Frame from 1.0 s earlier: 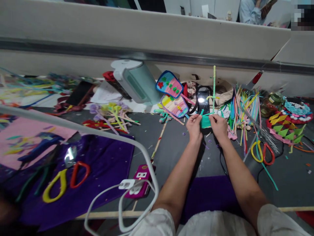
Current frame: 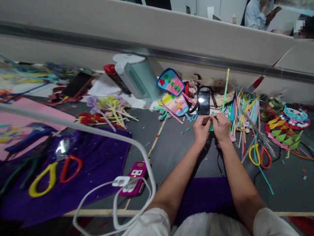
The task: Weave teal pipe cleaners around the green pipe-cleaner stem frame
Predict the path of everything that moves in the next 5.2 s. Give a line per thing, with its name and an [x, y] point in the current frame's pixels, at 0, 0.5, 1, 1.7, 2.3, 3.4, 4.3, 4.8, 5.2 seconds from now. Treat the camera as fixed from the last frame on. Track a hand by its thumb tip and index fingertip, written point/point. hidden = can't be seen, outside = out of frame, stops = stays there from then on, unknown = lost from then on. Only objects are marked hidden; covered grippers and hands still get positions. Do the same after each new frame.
left hand: [211, 120]/[211, 119] [206, 116]/[205, 118] [205, 116]/[203, 118] [205, 115]/[200, 116] [205, 115]/[204, 115] [210, 116]/[208, 118] [210, 120]/[211, 121] [204, 115]/[202, 120] [204, 115]/[203, 120]
right hand: [212, 115]/[209, 117] [218, 113]/[217, 113] [216, 114]/[216, 116] [216, 114]/[215, 115] [215, 114]/[214, 115] [216, 114]/[216, 111] [212, 116]/[209, 116] [219, 113]/[218, 111] [216, 114]/[215, 116]

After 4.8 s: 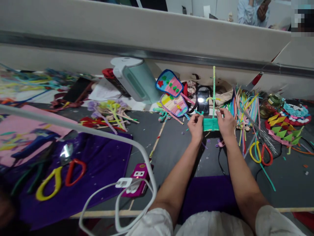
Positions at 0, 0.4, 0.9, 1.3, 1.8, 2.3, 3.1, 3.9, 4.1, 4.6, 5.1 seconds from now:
left hand: [203, 114]/[202, 119] [203, 115]/[203, 119] [205, 113]/[203, 116] [202, 113]/[201, 115] [201, 115]/[202, 116] [202, 114]/[200, 112] [207, 117]/[205, 112] [209, 117]/[205, 115] [210, 117]/[208, 116] [211, 117]/[210, 118] [213, 117]/[211, 119]
right hand: [218, 111]/[217, 110] [215, 113]/[214, 115] [215, 112]/[215, 114] [212, 114]/[211, 115] [210, 115]/[209, 116] [212, 114]/[211, 116] [216, 114]/[215, 115] [213, 114]/[211, 116] [213, 114]/[211, 116] [212, 114]/[210, 115] [216, 113]/[214, 115]

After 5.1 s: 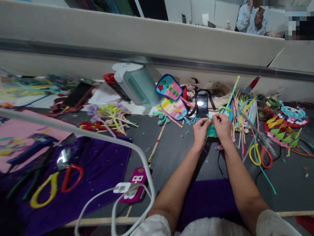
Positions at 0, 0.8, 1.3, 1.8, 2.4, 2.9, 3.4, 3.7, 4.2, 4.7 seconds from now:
left hand: [212, 120]/[210, 122] [210, 121]/[210, 120] [210, 120]/[211, 119] [210, 120]/[209, 119] [209, 118]/[205, 117] [209, 121]/[209, 121] [200, 115]/[198, 118] [201, 115]/[199, 118] [204, 115]/[202, 116] [205, 116]/[203, 117]
right hand: [215, 116]/[213, 118] [214, 116]/[212, 118] [215, 116]/[213, 118] [214, 117]/[211, 115] [212, 118]/[208, 117] [211, 119]/[208, 114] [219, 113]/[216, 112] [214, 116]/[212, 114] stops

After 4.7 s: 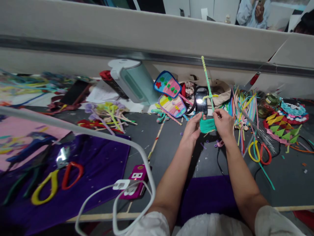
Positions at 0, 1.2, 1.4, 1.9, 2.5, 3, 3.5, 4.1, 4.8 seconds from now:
left hand: [204, 113]/[201, 114] [202, 114]/[202, 115] [204, 113]/[203, 115] [206, 114]/[204, 115] [209, 115]/[207, 116] [211, 118]/[209, 117] [209, 118]/[208, 117] [207, 117]/[209, 116] [206, 118]/[207, 117]

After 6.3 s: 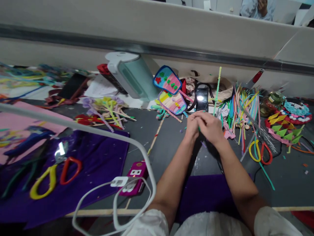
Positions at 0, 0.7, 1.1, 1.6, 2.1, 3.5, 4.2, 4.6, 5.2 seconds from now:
teal woven pipe-cleaner piece with green stem: [201, 128] [210, 126] [210, 127] [210, 127] [209, 122] [209, 125] [209, 125] [206, 125] [206, 125]
left hand: [205, 115]/[205, 113] [211, 115]/[210, 115] [211, 115]/[211, 116] [210, 116]/[211, 115] [200, 112]/[200, 110] [197, 115]/[197, 114] [198, 113]/[198, 113] [198, 111]/[197, 114] [195, 113]/[196, 115]
right hand: [199, 118]/[193, 116] [216, 111]/[213, 111] [214, 111]/[214, 111] [213, 110]/[214, 110] [222, 109]/[222, 108] [219, 113]/[218, 114] [218, 111]/[218, 114] [216, 112]/[217, 114] [215, 113]/[215, 115]

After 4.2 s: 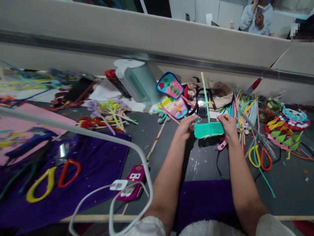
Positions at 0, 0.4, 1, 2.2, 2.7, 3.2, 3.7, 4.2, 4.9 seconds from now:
teal woven pipe-cleaner piece with green stem: [209, 129] [206, 129] [206, 130] [208, 129] [210, 139] [209, 136] [203, 125] [202, 123] [205, 125]
left hand: [199, 118]/[198, 118] [199, 116]/[197, 119] [196, 117]/[197, 120] [202, 123]/[201, 116] [207, 131]/[209, 123] [205, 126]/[208, 120] [196, 116]/[202, 113] [204, 123]/[202, 111] [199, 118]/[202, 114]
right hand: [218, 116]/[218, 119] [216, 117]/[217, 119] [215, 117]/[215, 120] [220, 114]/[218, 115] [220, 113]/[220, 116] [222, 111]/[222, 115] [224, 111]/[222, 113] [215, 116]/[217, 118] [215, 119]/[216, 117]

